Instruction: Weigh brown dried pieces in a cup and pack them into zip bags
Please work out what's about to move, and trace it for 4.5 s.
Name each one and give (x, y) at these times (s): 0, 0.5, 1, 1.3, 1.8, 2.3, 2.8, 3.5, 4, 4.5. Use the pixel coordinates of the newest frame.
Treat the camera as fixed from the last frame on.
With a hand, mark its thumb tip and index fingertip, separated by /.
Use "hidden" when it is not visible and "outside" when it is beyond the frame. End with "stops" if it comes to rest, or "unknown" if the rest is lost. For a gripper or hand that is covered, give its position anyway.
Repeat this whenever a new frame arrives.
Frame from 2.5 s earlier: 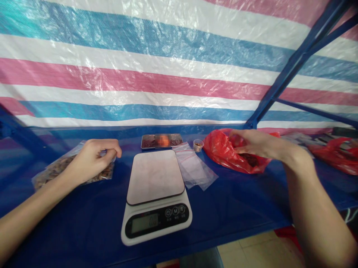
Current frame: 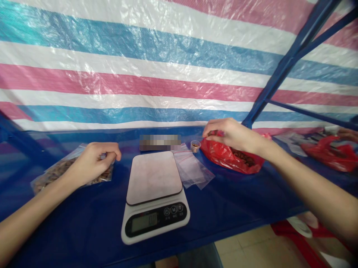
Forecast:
right hand: (208, 137)/(206, 141) (194, 138)/(189, 140) (190, 155)/(177, 137) (190, 157)/(178, 137) (189, 161)/(179, 142) (188, 164)/(177, 145) (200, 152)/(200, 156) (202, 140)/(196, 140) (196, 148)/(194, 148) (203, 140)/(197, 142)

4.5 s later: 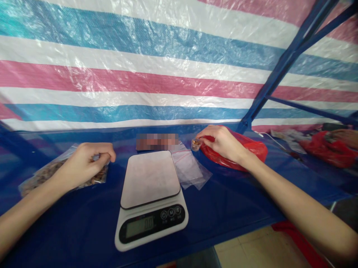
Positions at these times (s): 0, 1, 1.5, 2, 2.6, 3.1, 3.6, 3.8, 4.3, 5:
left hand: (112, 159)/(112, 166) (111, 159)/(111, 165) (111, 158)/(112, 165) (111, 159)/(112, 166) (114, 158)/(113, 165) (113, 160)/(113, 166) (113, 160)/(113, 166) (114, 156)/(117, 161) (135, 165)/(146, 161) (104, 146)/(110, 155)
right hand: (201, 138)/(195, 141) (229, 131)/(227, 137) (232, 147)/(223, 147) unknown

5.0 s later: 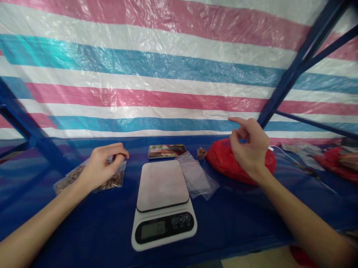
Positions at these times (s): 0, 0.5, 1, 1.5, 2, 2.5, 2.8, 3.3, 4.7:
small clear plastic cup: (201, 154) (201, 154) (201, 154) (201, 154) (201, 154) (201, 152) (202, 150) (193, 152) (199, 161)
right hand: (234, 130)/(225, 119) (231, 129)/(230, 131) (206, 145)/(199, 146) (202, 147)/(201, 149) (203, 145)/(202, 148) (197, 155)/(200, 151) (198, 153)/(202, 148) (190, 155)/(193, 149) (200, 216)/(191, 218)

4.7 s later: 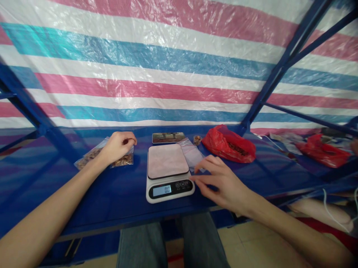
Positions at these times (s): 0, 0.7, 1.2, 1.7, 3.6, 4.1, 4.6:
small clear plastic cup: (197, 141) (197, 139) (170, 155) stops
right hand: (197, 179)/(190, 182) (197, 139)/(195, 122) (170, 155)/(163, 133) (198, 128)/(194, 123) (226, 143)/(213, 137) unknown

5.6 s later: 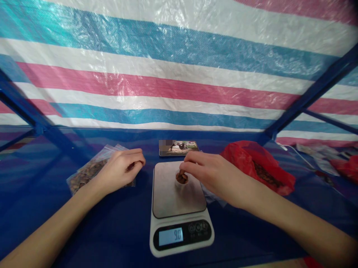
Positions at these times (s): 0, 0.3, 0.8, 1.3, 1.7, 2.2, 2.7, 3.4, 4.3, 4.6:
right hand: (197, 170)/(184, 180) (195, 173)/(182, 182) (191, 170)/(183, 180) (207, 156)/(203, 158) (198, 172)/(194, 169) (194, 174)/(190, 170) (193, 175)/(190, 173) (192, 174)/(189, 174) (193, 172)/(186, 176) (201, 159)/(194, 158)

